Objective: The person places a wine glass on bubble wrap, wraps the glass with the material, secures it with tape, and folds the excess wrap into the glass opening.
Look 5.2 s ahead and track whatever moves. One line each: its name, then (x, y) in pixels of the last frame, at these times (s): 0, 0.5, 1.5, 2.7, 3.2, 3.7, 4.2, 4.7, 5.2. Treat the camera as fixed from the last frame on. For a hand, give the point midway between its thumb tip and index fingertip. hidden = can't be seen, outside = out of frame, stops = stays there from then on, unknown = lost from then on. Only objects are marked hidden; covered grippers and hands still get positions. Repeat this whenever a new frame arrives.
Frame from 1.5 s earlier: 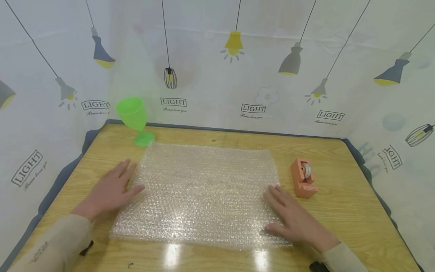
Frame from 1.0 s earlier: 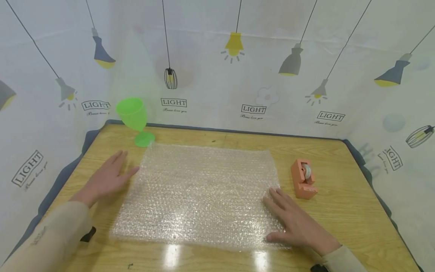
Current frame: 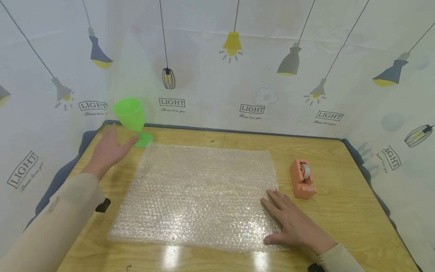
green plastic wine glass: (133, 121) (133, 121) (134, 120) (133, 120) (134, 129) (139, 134) (146, 139) (153, 144) (158, 149)
left hand: (131, 129) (134, 119) (134, 115) (134, 114) (137, 124) (142, 131) (148, 136) (156, 142) (160, 146)

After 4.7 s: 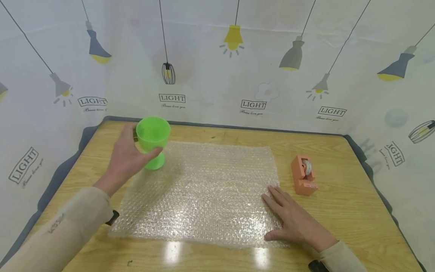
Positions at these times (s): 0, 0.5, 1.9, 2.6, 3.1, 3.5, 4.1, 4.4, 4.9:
green plastic wine glass: (154, 141) (158, 146) (172, 154) (184, 160) (195, 165) (204, 169) (218, 174) (224, 178) (234, 183)
left hand: (156, 139) (161, 143) (172, 150) (186, 155) (196, 158) (205, 159) (219, 162) (225, 166) (234, 168)

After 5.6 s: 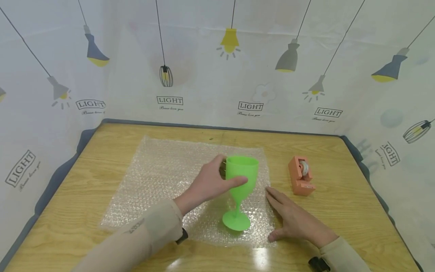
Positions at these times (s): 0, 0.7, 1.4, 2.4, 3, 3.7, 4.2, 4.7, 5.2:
green plastic wine glass: (240, 189) (246, 191) (252, 195) (253, 200) (252, 201) (250, 201) (249, 200) (247, 200) (243, 199)
left hand: (239, 170) (244, 171) (249, 174) (250, 184) (246, 182) (242, 178) (241, 177) (238, 176) (233, 177)
right hand: (264, 211) (265, 211) (265, 211) (266, 211) (266, 207) (266, 191) (265, 187) (262, 186) (259, 183)

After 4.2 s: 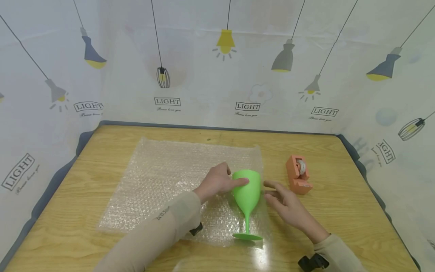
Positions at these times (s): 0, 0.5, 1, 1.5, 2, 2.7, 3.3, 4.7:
green plastic wine glass: (247, 199) (244, 199) (241, 199) (237, 198) (233, 198) (227, 198) (225, 198) (218, 197)
left hand: (238, 176) (235, 176) (231, 177) (226, 177) (223, 177) (226, 182) (219, 181) (212, 179)
right hand: (263, 186) (259, 185) (256, 182) (249, 183) (245, 182) (233, 182) (234, 180) (225, 181)

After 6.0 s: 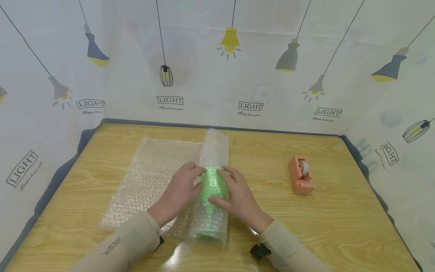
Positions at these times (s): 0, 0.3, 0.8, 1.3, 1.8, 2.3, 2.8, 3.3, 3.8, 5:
green plastic wine glass: (213, 196) (212, 196) (208, 196) (203, 196) (201, 196) (205, 196) (211, 196) (216, 195) (216, 195) (208, 195)
clear bubble wrap sheet: (187, 187) (187, 187) (186, 186) (184, 186) (183, 186) (189, 187) (195, 187) (201, 188) (202, 188) (197, 187)
left hand: (206, 177) (204, 181) (209, 186) (206, 186) (202, 186) (204, 184) (208, 182) (210, 182) (210, 182) (199, 175)
right hand: (214, 181) (213, 182) (213, 183) (210, 185) (212, 183) (217, 179) (222, 177) (226, 176) (226, 175) (219, 178)

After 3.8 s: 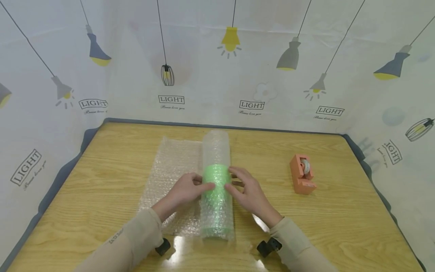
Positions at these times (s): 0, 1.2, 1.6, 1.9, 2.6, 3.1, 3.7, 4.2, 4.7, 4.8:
left hand: (211, 181) (200, 174) (197, 180) (197, 180) (199, 179) (205, 184) (200, 183) (207, 179) stops
right hand: (226, 174) (220, 177) (219, 177) (219, 178) (220, 178) (225, 179) (221, 180) (218, 181) stops

